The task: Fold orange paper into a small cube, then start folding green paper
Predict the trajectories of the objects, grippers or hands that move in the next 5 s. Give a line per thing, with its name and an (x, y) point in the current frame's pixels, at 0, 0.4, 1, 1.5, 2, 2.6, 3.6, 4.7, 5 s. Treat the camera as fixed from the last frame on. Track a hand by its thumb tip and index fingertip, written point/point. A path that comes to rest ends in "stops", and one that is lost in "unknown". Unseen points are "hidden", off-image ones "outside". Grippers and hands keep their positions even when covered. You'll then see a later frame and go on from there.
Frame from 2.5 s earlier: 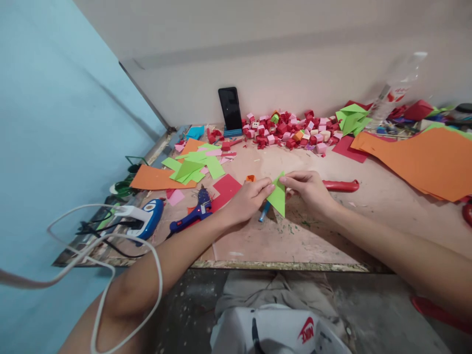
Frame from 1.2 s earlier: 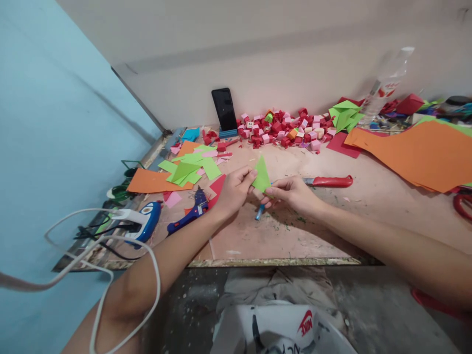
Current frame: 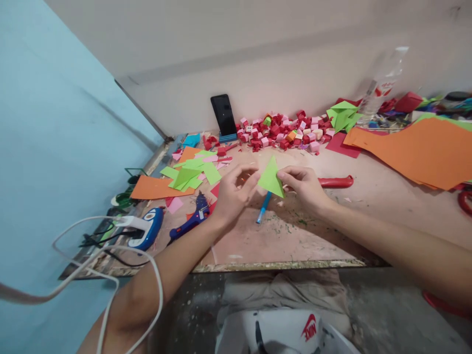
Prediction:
small green paper square: (271, 179) (268, 180) (266, 182) (271, 179) (277, 178) (272, 170) (272, 182) (271, 188) (271, 191)
left hand: (261, 176)/(261, 175) (268, 183)/(263, 188) (268, 181)/(260, 185) (270, 183)/(262, 188) (264, 192)/(274, 185) (272, 192)/(272, 188) (271, 183)/(271, 188) (271, 188)/(267, 193) (268, 186)/(268, 194)
right hand: (275, 175)/(275, 181) (271, 182)/(270, 169) (264, 201)/(261, 163) (273, 185)/(264, 179) (273, 183)/(273, 183) (273, 184)/(273, 181) (267, 183)/(266, 188) (266, 187)/(266, 194) (267, 187)/(266, 194)

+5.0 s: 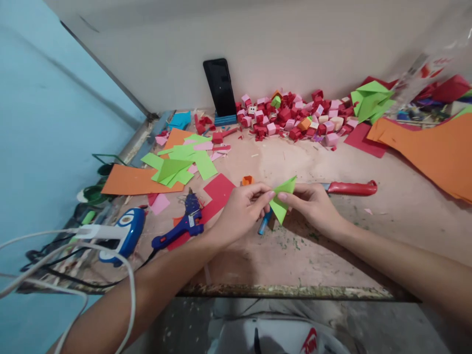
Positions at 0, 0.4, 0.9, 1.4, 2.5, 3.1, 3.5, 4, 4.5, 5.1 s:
small green paper square: (282, 199) (282, 201) (283, 201) (283, 188) (284, 199) (284, 197) (285, 197) (284, 197) (284, 200) (286, 204)
left hand: (277, 192)/(276, 202) (277, 194)/(273, 206) (277, 195)/(272, 208) (274, 197)/(281, 189) (279, 196)/(270, 211) (284, 203)/(269, 212) (286, 204)/(274, 212) (288, 202)/(274, 212) (280, 196)/(269, 214) (280, 200)/(267, 215)
right hand: (277, 195)/(275, 202) (277, 195)/(280, 208) (286, 185)/(288, 200) (293, 175)/(291, 201) (280, 195)/(279, 200) (283, 190)/(283, 201) (281, 193)/(282, 199) (282, 192)/(280, 197) (280, 193)/(280, 201) (291, 179)/(292, 187)

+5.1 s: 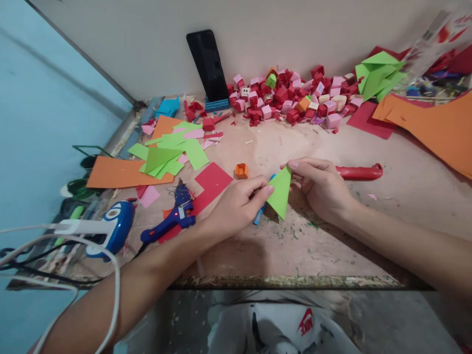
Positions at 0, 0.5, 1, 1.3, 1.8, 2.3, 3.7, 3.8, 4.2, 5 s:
small green paper square: (280, 192) (275, 181) (266, 168) (265, 169) (264, 171) (257, 168) (268, 184) (269, 188) stops
left hand: (274, 187)/(261, 205) (268, 178)/(258, 198) (261, 168)/(254, 188) (260, 167)/(252, 188) (266, 170)/(257, 191) (268, 167)/(255, 187) (283, 187)/(268, 200) (285, 189)/(267, 203) (289, 198)/(270, 208) (282, 188)/(273, 201)
right hand: (286, 164)/(287, 173) (279, 166)/(282, 186) (267, 189)/(267, 198) (265, 189)/(267, 196) (263, 192)/(265, 200) (264, 193)/(267, 204) (272, 181)/(276, 188) (274, 178)/(277, 185) (280, 171)/(284, 175) (275, 174)/(279, 182)

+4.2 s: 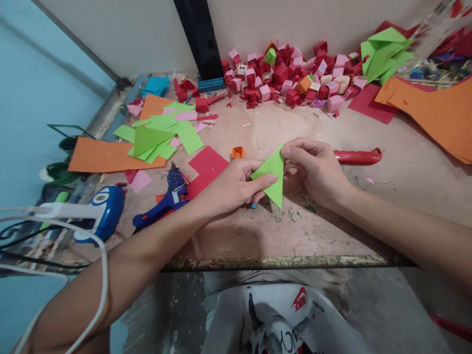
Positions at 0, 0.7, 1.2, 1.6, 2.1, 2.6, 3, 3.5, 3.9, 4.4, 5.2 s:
small green paper square: (272, 175) (271, 172) (257, 179) (223, 139) (266, 158) (274, 155) (269, 150) (270, 157) (266, 151) (269, 156) (265, 171)
left hand: (288, 179)/(269, 191) (281, 169)/(272, 183) (260, 149)/(252, 159) (207, 109)/(207, 128) (273, 197)/(281, 196) (266, 150)/(261, 159) (279, 164)/(261, 168) (272, 161)/(255, 163) (264, 156)/(254, 148) (266, 158)/(264, 155) (259, 163)/(266, 153)
right hand: (280, 151)/(283, 156) (274, 154)/(278, 163) (259, 178)/(266, 186) (262, 177)/(270, 188) (273, 158)/(277, 169) (276, 154)/(278, 157) (271, 154)/(271, 161) (272, 165)/(271, 162) (277, 157)/(277, 157) (274, 161)/(275, 162) (263, 170)/(269, 171)

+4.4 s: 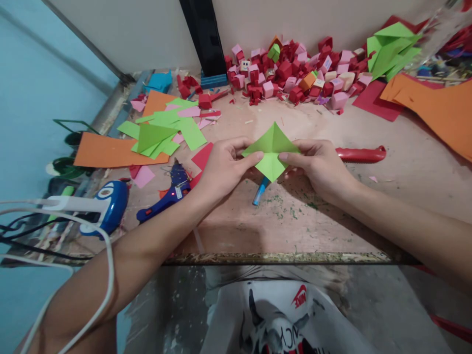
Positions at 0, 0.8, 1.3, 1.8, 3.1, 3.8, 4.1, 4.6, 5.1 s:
small green paper square: (271, 152) (268, 168) (276, 149) (281, 168) (269, 144) (255, 132) (261, 141) (281, 162) (272, 155)
left hand: (269, 154)/(267, 151) (262, 159)/(268, 149) (273, 154)/(266, 148) (282, 175)/(271, 180) (268, 148)/(259, 158) (250, 129)/(247, 143) (266, 141)/(255, 154) (282, 166)/(260, 172) (270, 157)/(262, 150)
right hand: (276, 157)/(278, 158) (266, 166)/(271, 168) (276, 152)/(279, 156) (275, 153)/(279, 162) (274, 150)/(278, 160) (276, 153)/(280, 163) (268, 169)/(268, 132) (273, 160)/(269, 140) (276, 158)/(276, 149)

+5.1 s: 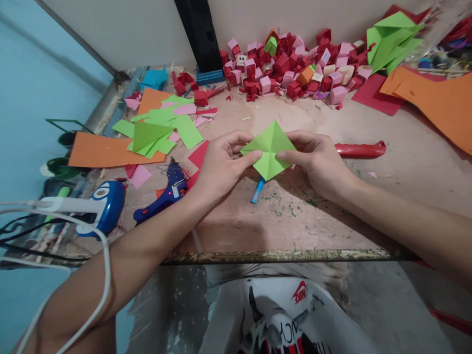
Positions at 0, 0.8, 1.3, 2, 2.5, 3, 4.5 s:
small green paper square: (269, 151) (268, 152) (276, 152) (265, 154) (269, 158) (271, 161) (266, 161)
left hand: (267, 154)/(259, 147) (264, 150)/(258, 137) (279, 185)/(273, 163) (277, 160)/(259, 130) (271, 150)/(265, 159) (273, 150)/(266, 162) (268, 144)/(265, 157)
right hand: (274, 155)/(273, 145) (268, 157)/(272, 158) (269, 156)/(273, 158) (266, 153)/(268, 155) (266, 152)/(272, 159) (264, 156)/(272, 166) (259, 166)/(270, 177)

